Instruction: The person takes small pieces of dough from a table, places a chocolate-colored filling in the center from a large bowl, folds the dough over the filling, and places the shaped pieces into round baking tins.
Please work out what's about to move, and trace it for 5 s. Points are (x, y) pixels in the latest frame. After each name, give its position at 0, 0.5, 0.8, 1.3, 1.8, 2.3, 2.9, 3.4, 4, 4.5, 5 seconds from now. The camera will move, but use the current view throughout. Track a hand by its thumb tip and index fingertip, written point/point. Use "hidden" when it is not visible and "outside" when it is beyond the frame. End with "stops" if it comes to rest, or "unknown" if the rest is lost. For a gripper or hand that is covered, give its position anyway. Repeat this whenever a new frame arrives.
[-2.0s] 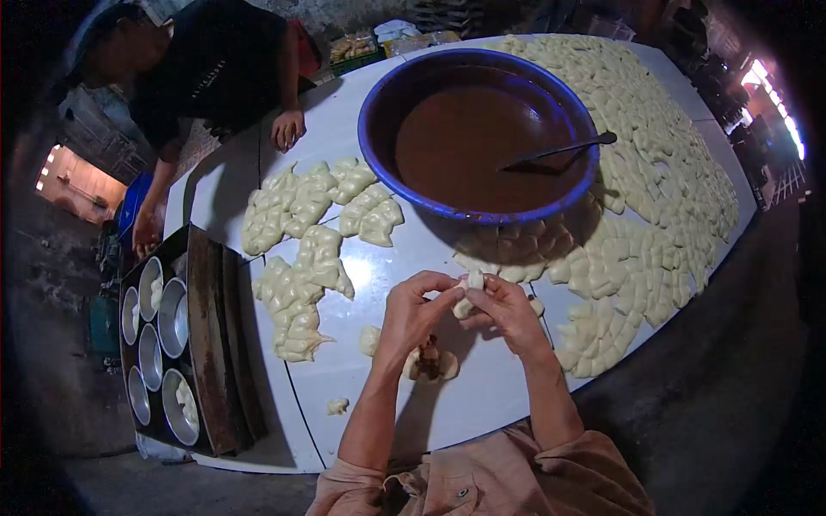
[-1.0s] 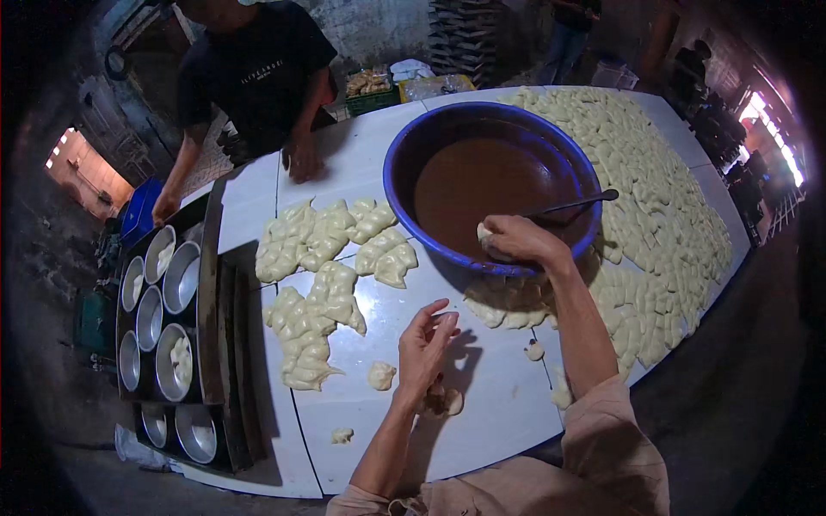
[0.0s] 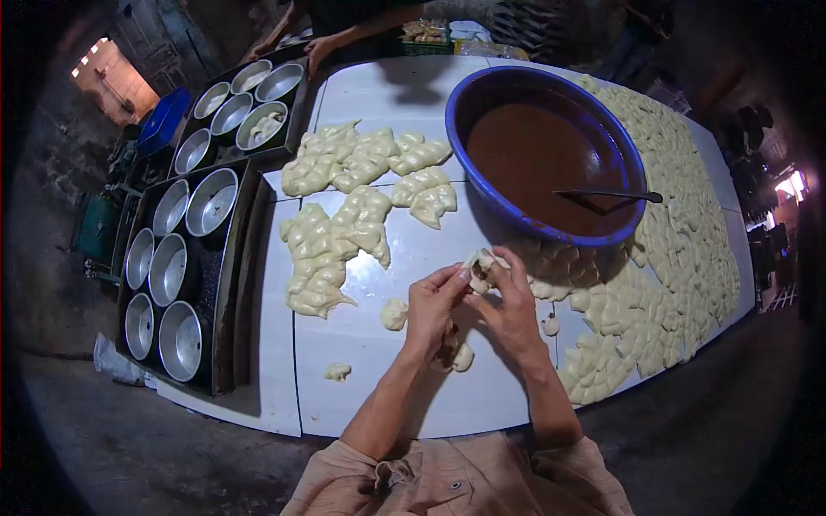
cluster of filled dough buns: (452, 353) (452, 353) (452, 353) (452, 353) (452, 353) (452, 353) (421, 352) (186, 341) (199, 339) (188, 344) (188, 344)
small dough piece: (481, 271) (458, 298) (468, 295) (459, 308) (446, 327) (442, 330) hidden hidden hidden hidden hidden
left hand: (465, 269)/(467, 263) (461, 268)/(464, 272) (465, 286)/(471, 279) (463, 300)/(467, 300) (444, 314)/(440, 309) (431, 343)/(416, 308) (423, 365)/(408, 323) (194, 359)/(175, 324) (203, 351)/(186, 325) (229, 363)/(224, 357) (401, 329)/(391, 306)
right hand: (475, 291)/(485, 256) (465, 300)/(460, 292) (471, 297)/(481, 286) (469, 299)/(477, 288) (472, 327)/(479, 325) (483, 330)/(488, 315) (436, 338)/(421, 329) (193, 329)/(191, 315) (203, 321)/(198, 314) (425, 287)/(435, 276) (425, 299)/(409, 295)

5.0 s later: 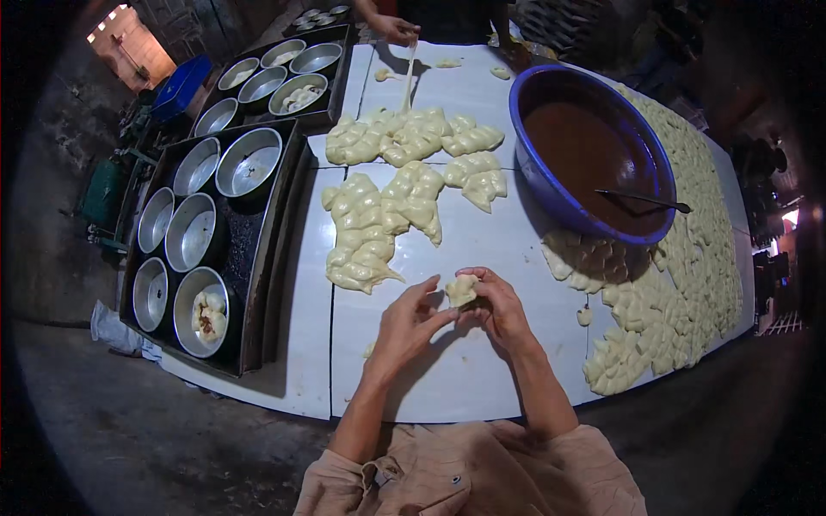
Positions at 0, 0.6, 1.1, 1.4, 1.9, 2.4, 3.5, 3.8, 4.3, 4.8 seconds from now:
round dough piece: (462, 290) (455, 311) (445, 322) (450, 383) (486, 338) hidden (608, 191) (577, 198) (583, 229) (495, 278)
left hand: (451, 308)/(439, 285) (460, 328)/(452, 292) (435, 330)/(433, 323) (403, 347)/(401, 340) (405, 364)/(363, 315) (486, 382)/(470, 321) (397, 324)/(381, 300) (428, 328)/(421, 307) (515, 281)/(518, 272) (478, 277)/(482, 269)
right hand: (478, 279)/(459, 275) (454, 310)/(454, 299) (438, 325)/(440, 322) (443, 396)/(438, 391) (489, 335)/(480, 324) (463, 362)/(466, 345) (609, 185)/(603, 186) (577, 199)/(577, 198) (596, 197)/(588, 202) (491, 296)/(501, 262)

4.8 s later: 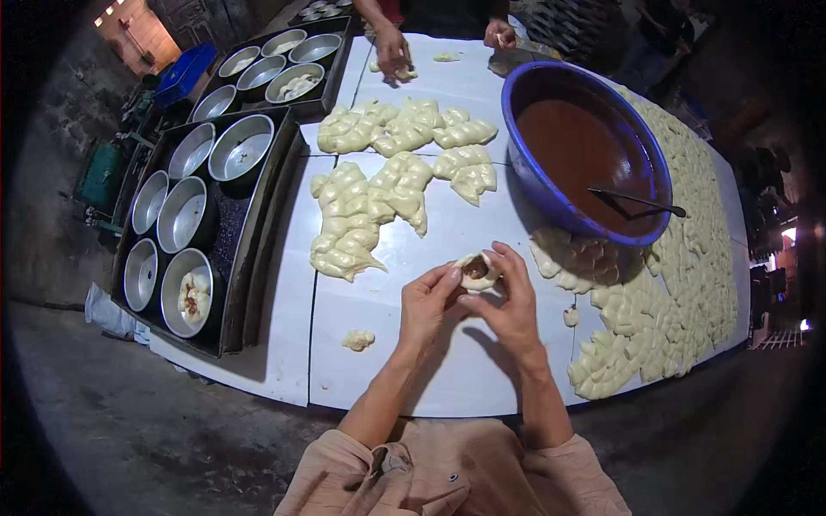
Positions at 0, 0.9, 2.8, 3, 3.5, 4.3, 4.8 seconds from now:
round dough piece: (476, 271) (470, 292) hidden (443, 311) stops
stretched strip of dough: hidden hidden (553, 273) (538, 258) (549, 268) (520, 264) (512, 267)
left hand: (459, 269)/(465, 262) (464, 280)/(471, 271) (532, 246)/(519, 236) (525, 246)/(508, 241) (551, 244)/(533, 233) (492, 263)/(487, 227) (502, 266)/(498, 260)
right hand: (472, 290)/(484, 255) (478, 280)/(481, 274) (532, 281)/(542, 274) (529, 286)/(539, 280) (534, 274)/(536, 275) (549, 287)/(555, 277) (544, 266)/(545, 259)

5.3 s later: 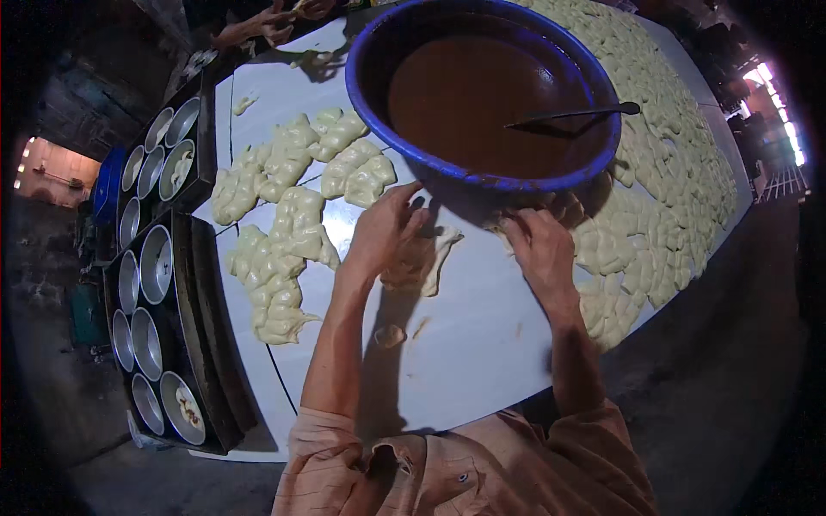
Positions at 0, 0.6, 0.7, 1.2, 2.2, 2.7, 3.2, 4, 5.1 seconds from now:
stretched strip of dough: (423, 262) (418, 271) (422, 270) (425, 275) (409, 240) (404, 240) (402, 258) stops
small dough piece: hidden (439, 242) (434, 246) (464, 250) (472, 259) (478, 264) (478, 261) (517, 241) (487, 143)
left hand: (427, 215)/(420, 187) (405, 255)/(411, 234) (413, 259)/(421, 223) (412, 248)/(408, 247) (437, 276)/(442, 269) (449, 273)/(456, 260) (481, 276)/(467, 246) (506, 293)/(434, 225) (421, 279)/(409, 250)
right hand: (499, 224)/(512, 221) (443, 251)/(437, 237) (435, 249)/(431, 244) (458, 255)/(462, 251) (456, 269)/(457, 259) (466, 271)/(465, 264) (493, 261)/(480, 240) (530, 234)/(528, 223) (475, 130)/(480, 138)

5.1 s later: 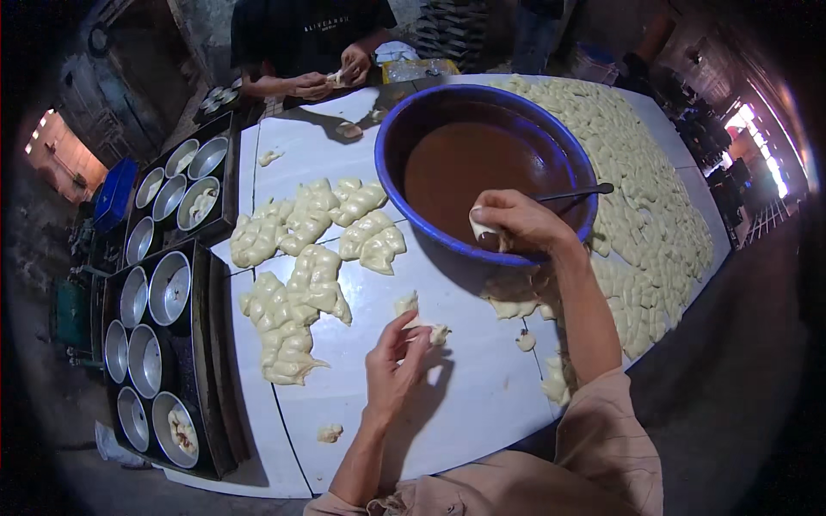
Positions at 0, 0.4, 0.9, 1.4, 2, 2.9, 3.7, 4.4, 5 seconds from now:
small dough piece: (485, 224) (441, 312) (396, 337) (391, 348) (381, 374) hidden hidden hidden (389, 394)
small dough piece: hidden hidden hidden hidden hidden (438, 328) (456, 331) (458, 336) (476, 316)
left hand: (424, 335)/(415, 310) (421, 310)/(444, 300) (398, 329)/(394, 317) (393, 343)/(398, 328) (379, 351)/(385, 344) (410, 357)/(400, 317) (439, 330)/(441, 323) (453, 351)/(442, 320) (510, 345)/(445, 281)
right hand: (477, 213)/(480, 220) (451, 278)/(447, 277) (409, 338)/(404, 324) (403, 354)/(405, 338) (391, 367)/(389, 350) (434, 330)/(438, 318) (451, 334)/(452, 329) (463, 325)/(469, 315) (501, 282)/(490, 280)

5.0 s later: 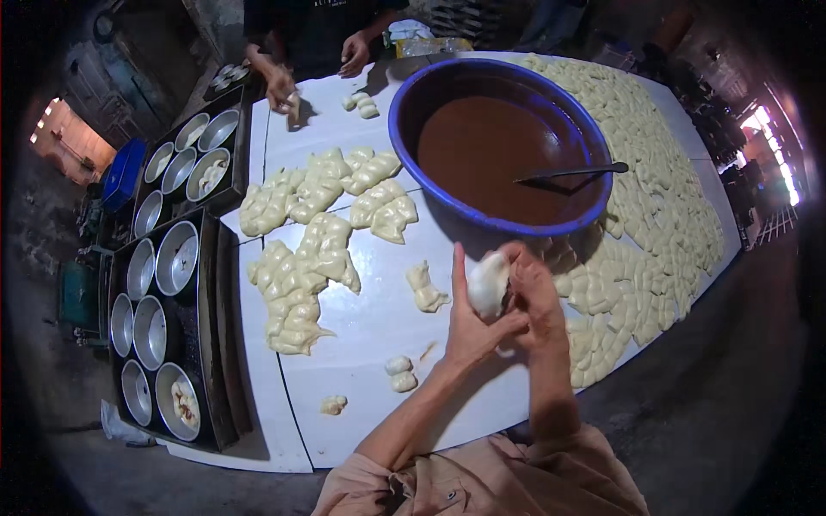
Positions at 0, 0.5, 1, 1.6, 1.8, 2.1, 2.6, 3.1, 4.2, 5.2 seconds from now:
small dough piece: (488, 285) (488, 201) (468, 271) (432, 312) (426, 316) (428, 319) (420, 349) (412, 368) stops
small dough piece: hidden hidden hidden hidden hidden hidden hidden hidden (455, 282) (485, 298)
left hand: (522, 317)/(458, 249) (465, 301)/(442, 265) (441, 270)/(462, 261) (423, 289)/(427, 282) (418, 292)/(422, 290) (430, 318)/(433, 306) (420, 334)/(424, 329) (390, 359)/(389, 352) (435, 291)/(438, 280) (473, 315)/(458, 277)
right hand: (515, 250)/(503, 248) (492, 202)/(495, 201) (476, 235)/(472, 238) (434, 294)/(428, 288) (437, 330)/(425, 301) (431, 331)/(429, 314) (423, 339)/(431, 324) (420, 357)/(431, 349) (443, 284)/(443, 278) (482, 296)/(490, 280)

